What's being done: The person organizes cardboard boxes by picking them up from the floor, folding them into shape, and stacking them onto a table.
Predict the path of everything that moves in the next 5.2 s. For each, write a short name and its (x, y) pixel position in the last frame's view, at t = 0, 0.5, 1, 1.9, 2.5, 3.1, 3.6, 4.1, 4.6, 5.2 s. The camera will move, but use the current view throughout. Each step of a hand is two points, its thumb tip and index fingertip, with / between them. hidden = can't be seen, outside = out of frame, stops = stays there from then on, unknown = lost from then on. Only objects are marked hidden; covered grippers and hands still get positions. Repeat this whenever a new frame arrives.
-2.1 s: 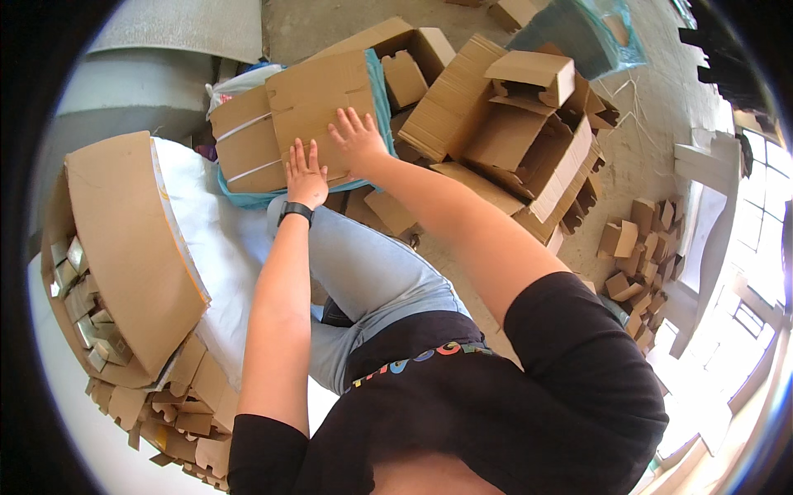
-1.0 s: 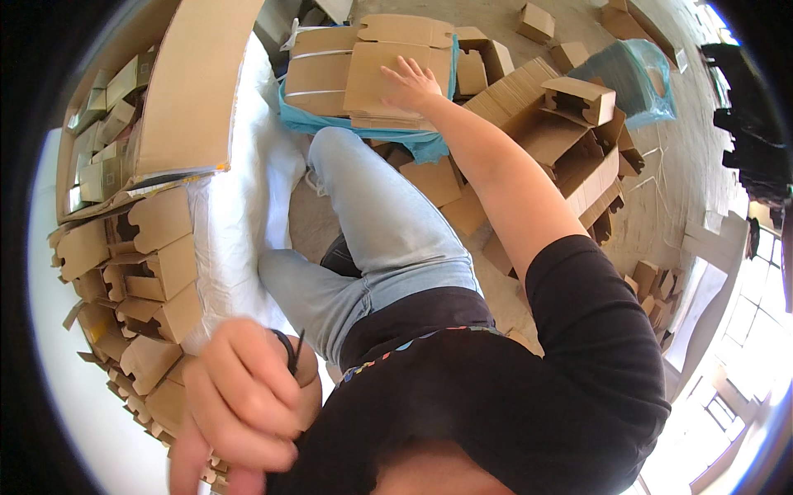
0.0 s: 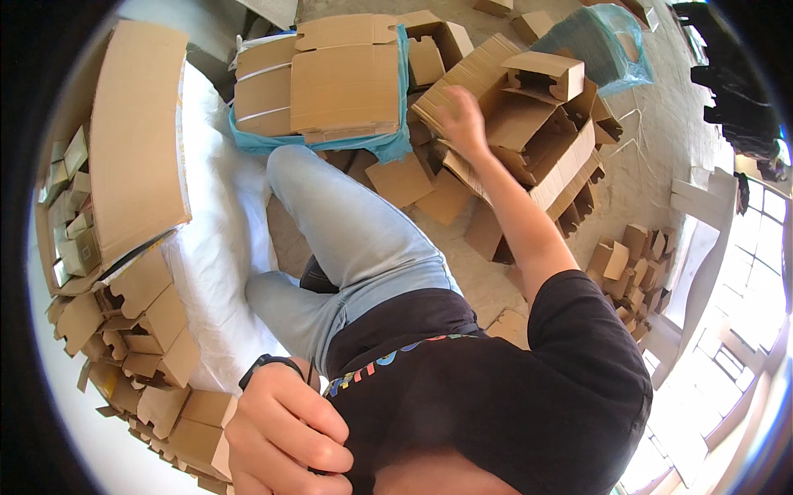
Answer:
small brown cardboard box: (545, 75) (546, 75) (502, 112) (630, 108) (569, 153) (556, 132) (552, 135) (556, 143) stops
left hand: outside outside outside outside outside outside outside (259, 334)/(270, 284) (239, 337)/(243, 320) (245, 345)/(247, 327)
right hand: (442, 106)/(451, 87) (538, 68)/(549, 65) (555, 126)/(543, 111) (660, 129)/(658, 129) (580, 109)/(595, 113) (557, 129)/(561, 128) (547, 137)/(563, 137) (404, 189)/(407, 186) (406, 206)/(402, 209) (400, 198)/(389, 207)

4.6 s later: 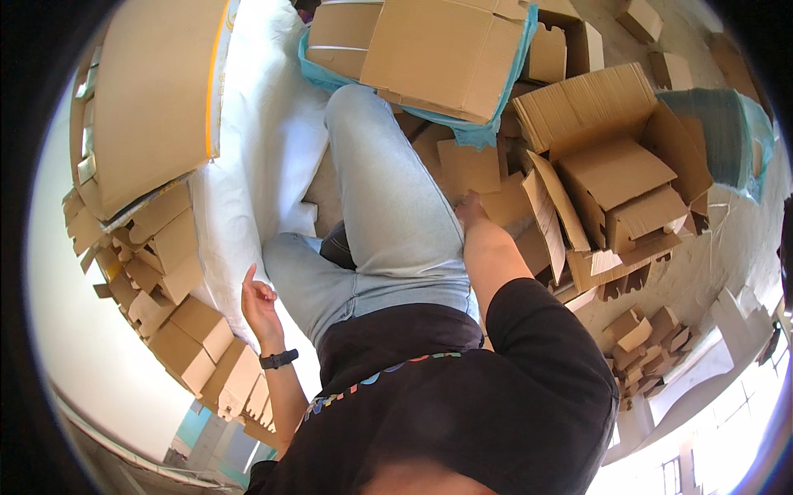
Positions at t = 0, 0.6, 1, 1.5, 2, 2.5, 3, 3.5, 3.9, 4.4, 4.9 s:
small brown cardboard box: (470, 166) (466, 160) (478, 155) (483, 149) (485, 183) (486, 242) (473, 265) (475, 337) (407, 454) (372, 479) (331, 456)
left hand: (243, 287)/(252, 268) (245, 298)/(253, 277) (249, 294)/(259, 273) (246, 292)/(256, 270) (266, 262)/(281, 240) (300, 237)/(324, 210) (260, 250)/(273, 222) (279, 229)/(289, 203) (274, 214)/(294, 165) (273, 260)/(301, 141) (328, 249)/(236, 257)
right hand: (465, 188)/(460, 188) (462, 178)/(447, 182) (463, 170)/(452, 173) (464, 161)/(456, 158) (479, 201)/(481, 199) (513, 241)/(511, 238) (510, 244)/(508, 242) (508, 277)/(511, 272) (496, 291)/(507, 268) (538, 304)/(557, 297) (649, 268)/(572, 127)

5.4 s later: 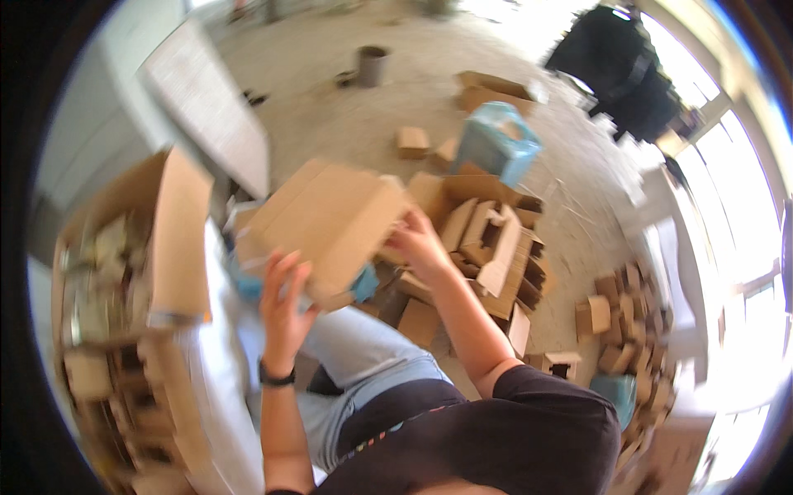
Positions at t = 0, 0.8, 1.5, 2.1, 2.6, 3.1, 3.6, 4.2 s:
small brown cardboard box: (325, 229) (323, 260) (326, 281) (325, 311) (318, 315) (323, 324) (316, 309) (293, 307)
left hand: (310, 299)/(296, 263) (289, 307)/(251, 266) (309, 329)/(267, 283) (299, 318)/(274, 293) (304, 353)/(265, 314) (308, 364)/(277, 320) (269, 339)/(272, 324) (270, 340)/(266, 331)
right hand: (386, 224)/(381, 206) (371, 239)/(360, 217) (355, 294)/(331, 263) (329, 295)/(324, 267) (356, 261)/(349, 256) (354, 292)/(353, 304) (373, 204)/(363, 213) (334, 311)/(333, 305)

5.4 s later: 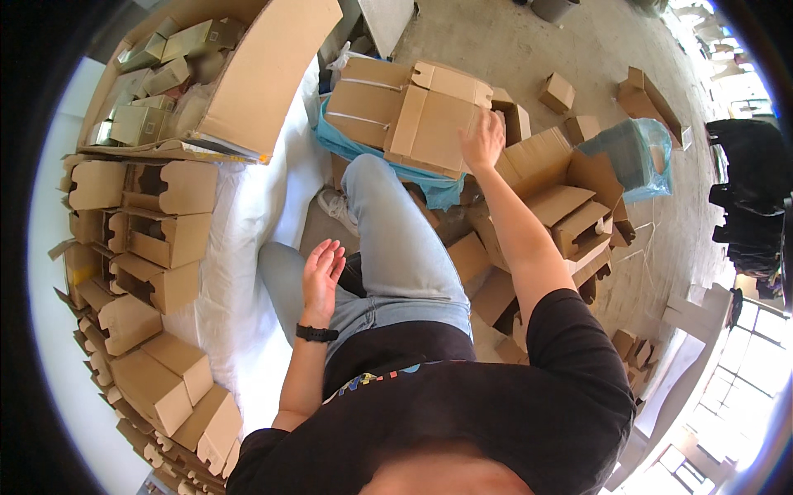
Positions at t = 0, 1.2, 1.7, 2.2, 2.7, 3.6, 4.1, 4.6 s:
left hand: (328, 253)/(330, 241) (332, 257)/(335, 250) (330, 257)/(334, 247) (325, 263)/(328, 253) (301, 268)/(303, 258) (330, 354)/(328, 346) (335, 382)/(336, 379) (336, 389)/(335, 387)
right hand: (457, 133)/(481, 106) (425, 153)/(427, 111) (420, 164)/(428, 133) (425, 157)/(428, 128) (436, 240)/(430, 249) (451, 320)/(444, 329) (407, 264)/(408, 260) (417, 257)/(414, 249)

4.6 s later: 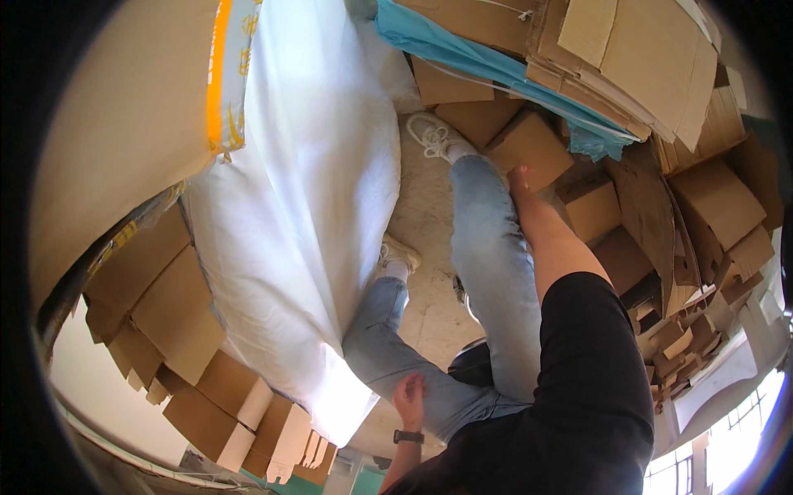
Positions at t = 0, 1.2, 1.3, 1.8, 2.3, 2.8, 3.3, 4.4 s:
small brown cardboard box: (530, 151) (590, 188) (615, 191) (552, 189) (493, 341) (410, 353) (403, 373) (412, 386)
left hand: (418, 381)/(417, 377) (432, 369)/(431, 362) (426, 365)/(424, 357) (396, 426)/(375, 409) (400, 414)/(333, 407) (359, 391)/(338, 371) (356, 423)/(342, 412) (358, 417)/(347, 401)
right hand: (520, 186)/(515, 174) (624, 247)/(613, 235) (610, 259)/(588, 254) (576, 315)/(534, 297) (559, 359)/(540, 306) (515, 408)/(536, 400) (482, 392)/(446, 428) (461, 400)/(476, 405)

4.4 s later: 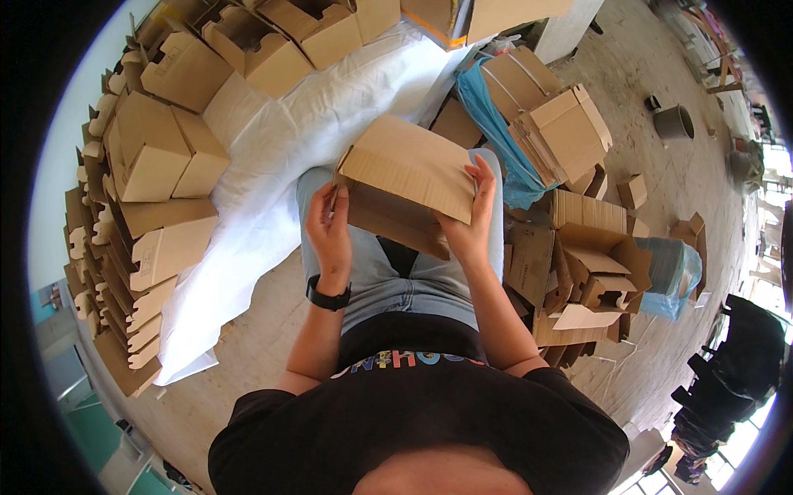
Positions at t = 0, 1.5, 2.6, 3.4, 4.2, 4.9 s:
small brown cardboard box: (406, 183) (397, 166) (397, 173) (519, 155) (564, 136) (559, 136)
left hand: (342, 192)/(338, 182) (319, 203)/(331, 189) (371, 203)/(373, 188) (372, 213)/(377, 198) (390, 233)/(392, 224) (402, 222)/(405, 215)
right hand: (434, 204)/(476, 157) (478, 201)/(475, 183) (428, 251)/(409, 228) (540, 198)/(555, 193) (555, 152)/(562, 119) (536, 155)/(549, 120)

